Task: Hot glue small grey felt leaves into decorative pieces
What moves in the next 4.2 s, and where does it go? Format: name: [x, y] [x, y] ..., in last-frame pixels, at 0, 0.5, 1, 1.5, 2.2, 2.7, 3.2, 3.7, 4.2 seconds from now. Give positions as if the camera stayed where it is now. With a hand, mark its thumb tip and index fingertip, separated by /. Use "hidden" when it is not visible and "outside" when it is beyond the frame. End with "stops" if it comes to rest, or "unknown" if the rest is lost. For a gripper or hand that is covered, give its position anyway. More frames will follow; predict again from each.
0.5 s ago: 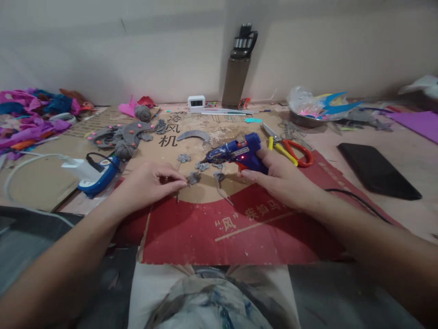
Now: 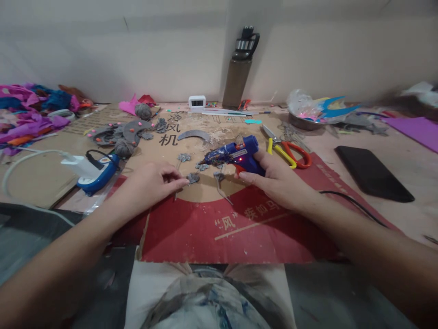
blue hot glue gun: [237, 154] [242, 150] [244, 149] [255, 136] [238, 141] [227, 143] [207, 151] [204, 155] [203, 160]
small grey felt leaf piece: [194, 178] [201, 180] [206, 189] [208, 190] [203, 192] [202, 191] [197, 191] stops
left hand: [188, 182]/[182, 185] [201, 184]/[194, 182] [207, 194]/[206, 198] [208, 194]/[202, 194] [199, 186]/[197, 189] [196, 187]/[195, 190] [185, 195]/[189, 196] [185, 196]/[189, 196] [190, 200]/[191, 201]
right hand: [239, 172]/[234, 159] [244, 168]/[238, 154] [247, 168]/[242, 154] [252, 155]/[253, 146] [238, 158]/[244, 155] [231, 156]/[232, 158] [214, 163]/[216, 163] [212, 167]/[216, 166] [213, 172]/[207, 169]

